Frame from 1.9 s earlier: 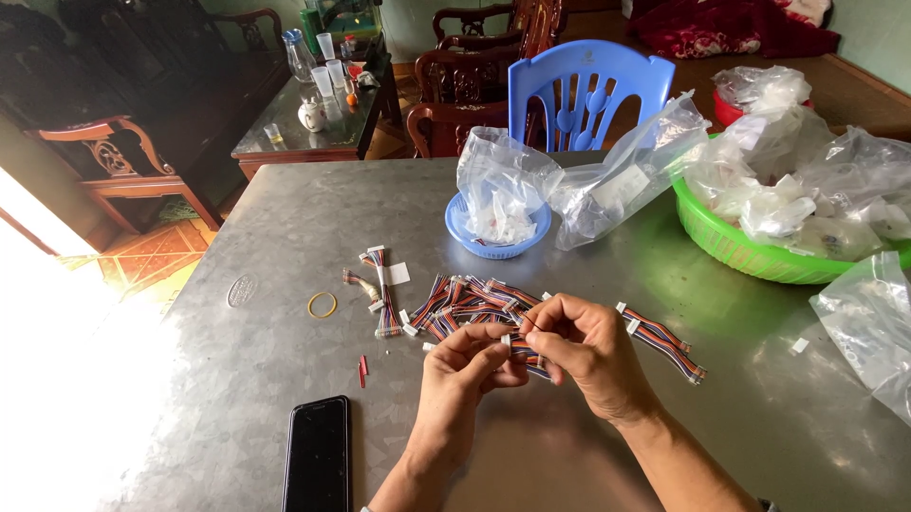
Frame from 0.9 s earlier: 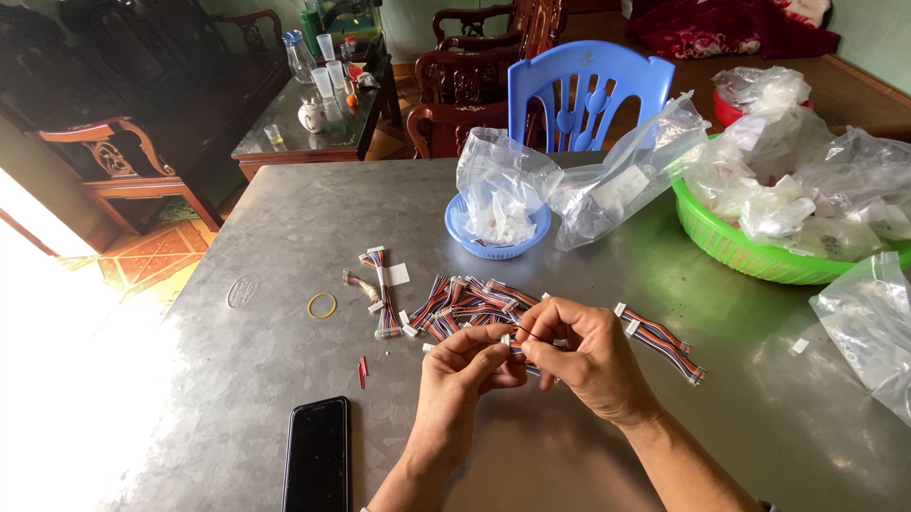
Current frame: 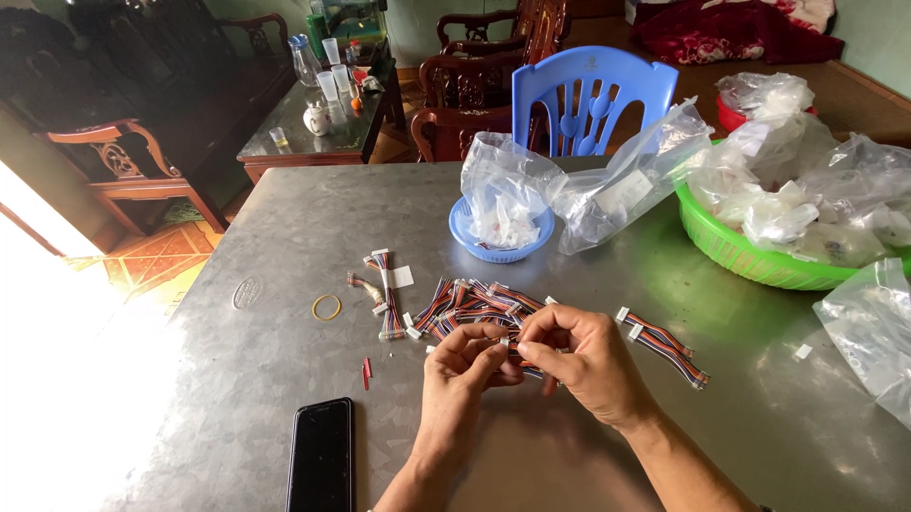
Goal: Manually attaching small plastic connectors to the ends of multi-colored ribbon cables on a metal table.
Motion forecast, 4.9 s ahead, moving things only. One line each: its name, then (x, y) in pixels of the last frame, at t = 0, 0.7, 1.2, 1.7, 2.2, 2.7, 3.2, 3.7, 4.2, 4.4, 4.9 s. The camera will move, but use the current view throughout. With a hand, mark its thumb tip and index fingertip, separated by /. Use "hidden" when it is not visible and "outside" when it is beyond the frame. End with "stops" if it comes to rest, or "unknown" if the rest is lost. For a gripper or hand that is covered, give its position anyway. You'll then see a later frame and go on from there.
multi-colored ribbon cable with white connector: (528, 357) (532, 354) (533, 352) (533, 352) (534, 354) (533, 353) (534, 355) (627, 315) (676, 341) stops
multi-colored ribbon cable: hidden hidden hidden hidden hidden hidden hidden hidden (514, 357) (508, 355) (517, 325)
left hand: (502, 347)/(505, 336) (507, 348)/(511, 332) (507, 348)/(514, 332) (508, 347)/(513, 333) (510, 348)/(517, 335) (509, 348)/(514, 336) (508, 349)/(513, 335) (482, 337)/(483, 314) (460, 335)/(465, 314) (462, 339)/(468, 317) (481, 338)/(484, 322)
right hand: (521, 348)/(526, 353) (537, 343)/(546, 355) (532, 340)/(542, 356) (535, 342)/(545, 355) (533, 344)/(545, 356) (531, 347)/(543, 358) (526, 345)/(538, 356) (599, 310)/(610, 322) (520, 371)/(527, 358) (515, 367)/(519, 363) (524, 331)/(526, 334)

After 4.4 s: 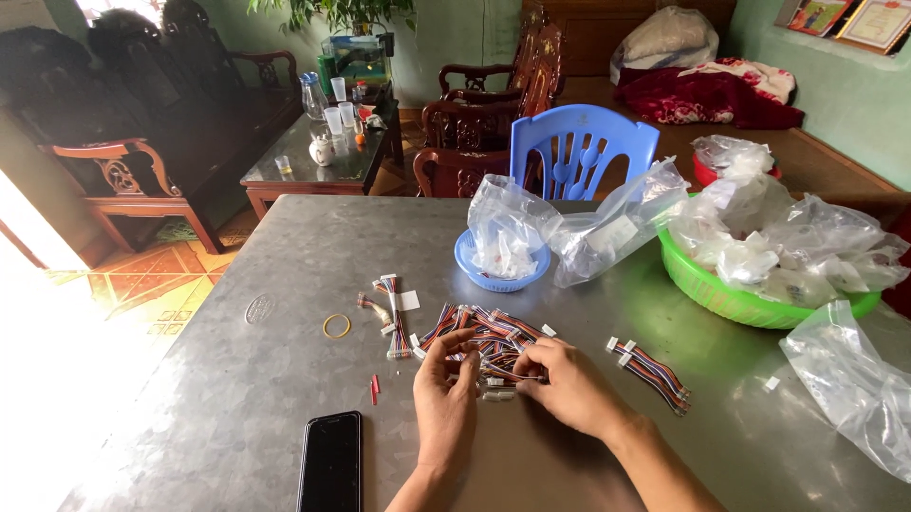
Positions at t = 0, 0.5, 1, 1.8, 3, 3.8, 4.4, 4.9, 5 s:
multi-colored ribbon cable: (510, 375) (520, 347) (542, 339) (534, 347) (531, 366) (520, 354) stops
left hand: (472, 356)/(478, 336) (489, 356)/(492, 341) (490, 359)/(495, 352) (521, 376)/(514, 371) (533, 384)/(531, 387) (523, 371)/(516, 381) (511, 360)/(520, 373) stops
right hand: (516, 387)/(520, 383) (527, 353)/(529, 355) (547, 336)/(541, 329) (527, 350)/(529, 357) (525, 355)/(536, 365) (540, 338)/(531, 343) (525, 356)/(534, 367) (526, 358)/(535, 368) (529, 360)/(529, 357)

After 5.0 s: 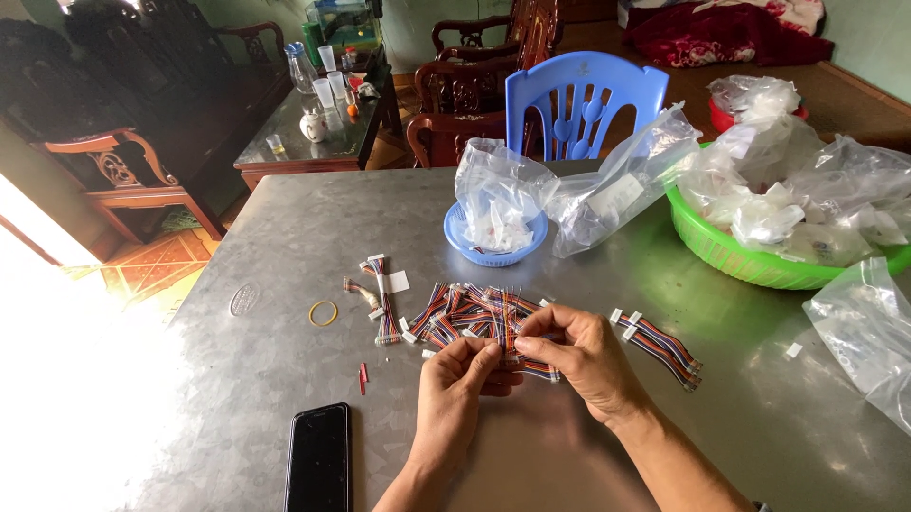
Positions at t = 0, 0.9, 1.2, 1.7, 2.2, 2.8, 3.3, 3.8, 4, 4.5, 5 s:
multi-colored ribbon cable: (505, 330) (545, 315) (545, 326) (532, 334) (534, 338) (535, 339) (528, 353) (527, 348) (523, 343) (528, 335) (529, 335)
left hand: (496, 344)/(506, 357) (505, 377)/(501, 378) (493, 346)/(497, 348) (488, 338)/(485, 332) (491, 345)/(496, 318) (495, 346)/(502, 318) (500, 349)/(499, 336) (498, 353)/(499, 338) (499, 344)/(499, 348) (502, 348)/(503, 339) (503, 355)/(505, 326)
right hand: (518, 342)/(518, 338) (530, 326)/(534, 330) (524, 335)/(528, 337) (518, 346)/(511, 339) (519, 350)/(528, 355) (516, 347)/(516, 348) (507, 361)/(507, 360) (506, 354)/(513, 357) (508, 358)/(508, 359) (515, 347)/(518, 349) (517, 351)/(522, 354)

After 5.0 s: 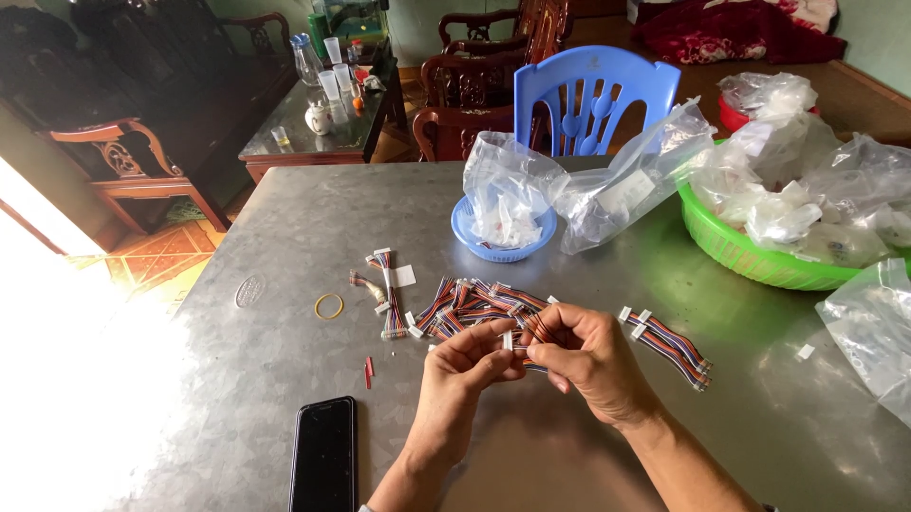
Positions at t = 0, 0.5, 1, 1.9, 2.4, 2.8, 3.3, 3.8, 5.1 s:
left hand: (511, 352)/(514, 323) (511, 351)/(515, 323) (510, 356)/(510, 334) (512, 354)/(515, 326) (512, 352)/(516, 325) (511, 351)/(514, 323) (510, 353)/(515, 331) (508, 341)/(511, 343) (512, 352)/(516, 325)

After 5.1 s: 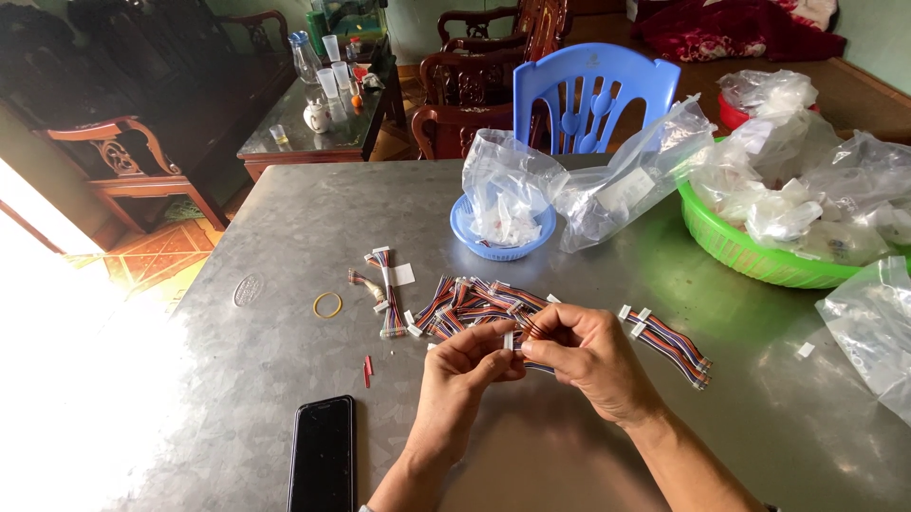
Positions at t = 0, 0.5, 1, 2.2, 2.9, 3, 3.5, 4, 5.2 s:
left hand: (510, 351)/(515, 324) (506, 351)/(511, 329) (508, 341)/(510, 342) (510, 350)/(516, 322) (510, 352)/(515, 327) (508, 349)/(512, 328) (507, 341)/(514, 338) (511, 351)/(519, 324) (509, 353)/(515, 330)

